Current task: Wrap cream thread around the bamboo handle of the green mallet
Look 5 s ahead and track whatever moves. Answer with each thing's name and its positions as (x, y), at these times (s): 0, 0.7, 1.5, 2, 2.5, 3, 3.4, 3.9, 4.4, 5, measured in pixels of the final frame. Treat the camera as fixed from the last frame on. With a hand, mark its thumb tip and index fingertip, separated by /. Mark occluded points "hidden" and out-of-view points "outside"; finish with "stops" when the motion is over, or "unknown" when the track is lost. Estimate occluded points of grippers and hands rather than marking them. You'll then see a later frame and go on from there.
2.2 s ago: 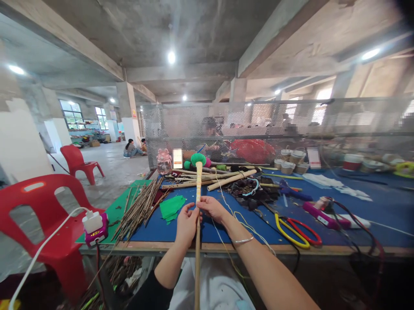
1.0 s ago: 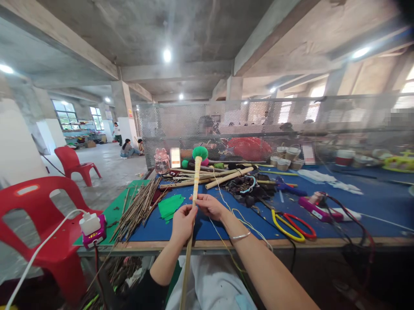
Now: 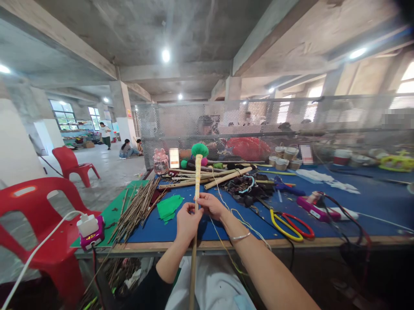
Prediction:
left hand: (202, 208)/(198, 209) (200, 207)/(197, 211) (198, 209)/(195, 203) (197, 207)/(195, 202) (199, 206)/(196, 208) (196, 214)/(192, 216) (201, 218)/(194, 229) (182, 204)/(182, 211) (200, 215)/(196, 222) (192, 211)/(188, 219)

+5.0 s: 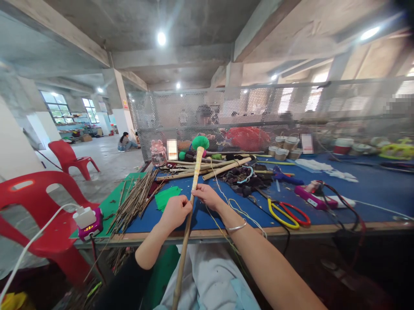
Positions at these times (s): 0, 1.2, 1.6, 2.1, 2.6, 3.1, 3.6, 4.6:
red and yellow scissors: (283, 211) (283, 211) (283, 211) (283, 211) (283, 211) (281, 210) (318, 226) (219, 231)
left hand: (189, 202)/(185, 209) (186, 195)/(186, 189) (189, 198)/(192, 197) (186, 198)/(186, 195) (189, 200)/(188, 196) (189, 200)/(189, 198) stops
right hand: (190, 192)/(193, 192) (191, 193)/(189, 195) (189, 196)/(190, 195) (188, 197)/(190, 194) (189, 208)/(188, 199) (277, 209)/(276, 203) (301, 219)/(287, 205) (217, 229)/(213, 237)

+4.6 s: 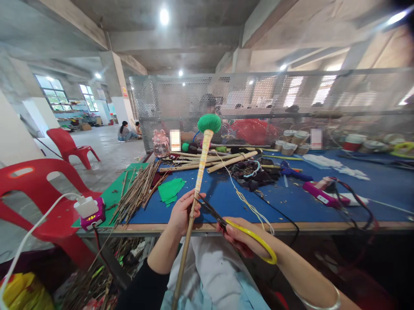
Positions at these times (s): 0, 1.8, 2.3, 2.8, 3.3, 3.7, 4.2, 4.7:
red and yellow scissors: (233, 229) (314, 214) (325, 214) stops
left hand: (196, 196)/(198, 192) (199, 197)/(200, 193) (204, 196)/(206, 190) (208, 196)/(202, 194) (200, 192)/(202, 195) (205, 194)/(207, 198) (201, 193)/(201, 199) (199, 192)/(204, 195)
right hand: (228, 226)/(221, 233) (302, 201)/(302, 193) (200, 195)/(198, 189) (209, 192)/(210, 197) (202, 188)/(198, 185) (204, 189)/(201, 185) (203, 187)/(200, 185) (204, 189)/(198, 178)

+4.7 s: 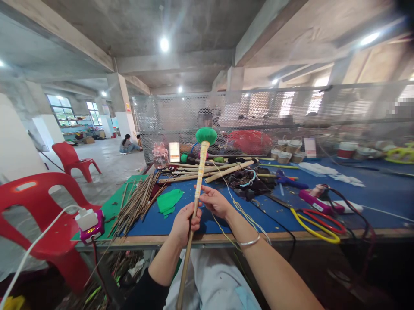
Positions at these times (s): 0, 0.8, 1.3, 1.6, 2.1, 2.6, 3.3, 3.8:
left hand: (195, 202)/(200, 204) (200, 203)/(200, 206) (198, 203)/(201, 206) (203, 204)/(198, 206) (202, 204)/(201, 207) (199, 203)/(202, 207) (198, 204)/(201, 209) (202, 206)/(200, 206)
right hand: (199, 198)/(194, 188) (201, 197)/(199, 194) (200, 197)/(197, 194) (198, 197)/(196, 193) (199, 199)/(197, 197) stops

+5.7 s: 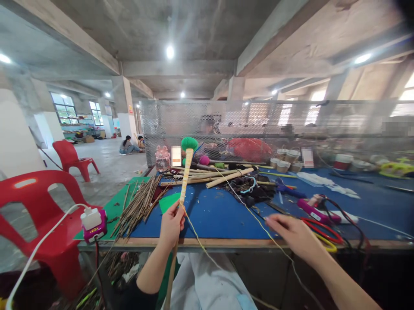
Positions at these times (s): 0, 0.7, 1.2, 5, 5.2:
green-headed bamboo mallet: (182, 200) (184, 197) (184, 193) (197, 193) (193, 195)
cream thread: (262, 226) (194, 240) (244, 193) (207, 243) (210, 240)
left hand: (185, 206)/(182, 199) (185, 205)/(184, 202) (184, 206)/(182, 204) (200, 203)/(196, 194) (197, 202)/(194, 194)
right hand: (265, 219)/(267, 227) (220, 173)/(220, 173) (211, 137)/(212, 139) (192, 205)/(190, 213) (197, 201)/(195, 209)

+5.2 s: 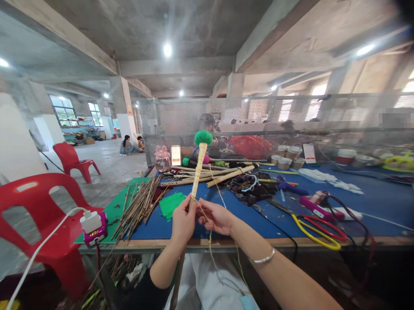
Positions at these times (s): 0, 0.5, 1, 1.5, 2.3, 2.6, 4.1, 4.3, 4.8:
green-headed bamboo mallet: (193, 195) (196, 199) (197, 200) (199, 201) stops
cream thread: (211, 241) (220, 238) (222, 238) (223, 240) (224, 239) (224, 239) (224, 237) stops
left hand: (197, 203)/(194, 194) (199, 205)/(196, 207) (197, 202)/(199, 206) (198, 204)/(203, 210) (206, 209)/(202, 212) (203, 210)/(198, 213) (202, 208)/(202, 213) (203, 211)/(201, 212) (206, 212)/(202, 214)
right hand: (197, 202)/(196, 210) (200, 201)/(203, 205) (199, 201)/(196, 199) (200, 201)/(197, 200) (198, 203)/(199, 203) (196, 205)/(197, 205) (198, 202)/(198, 204) stops

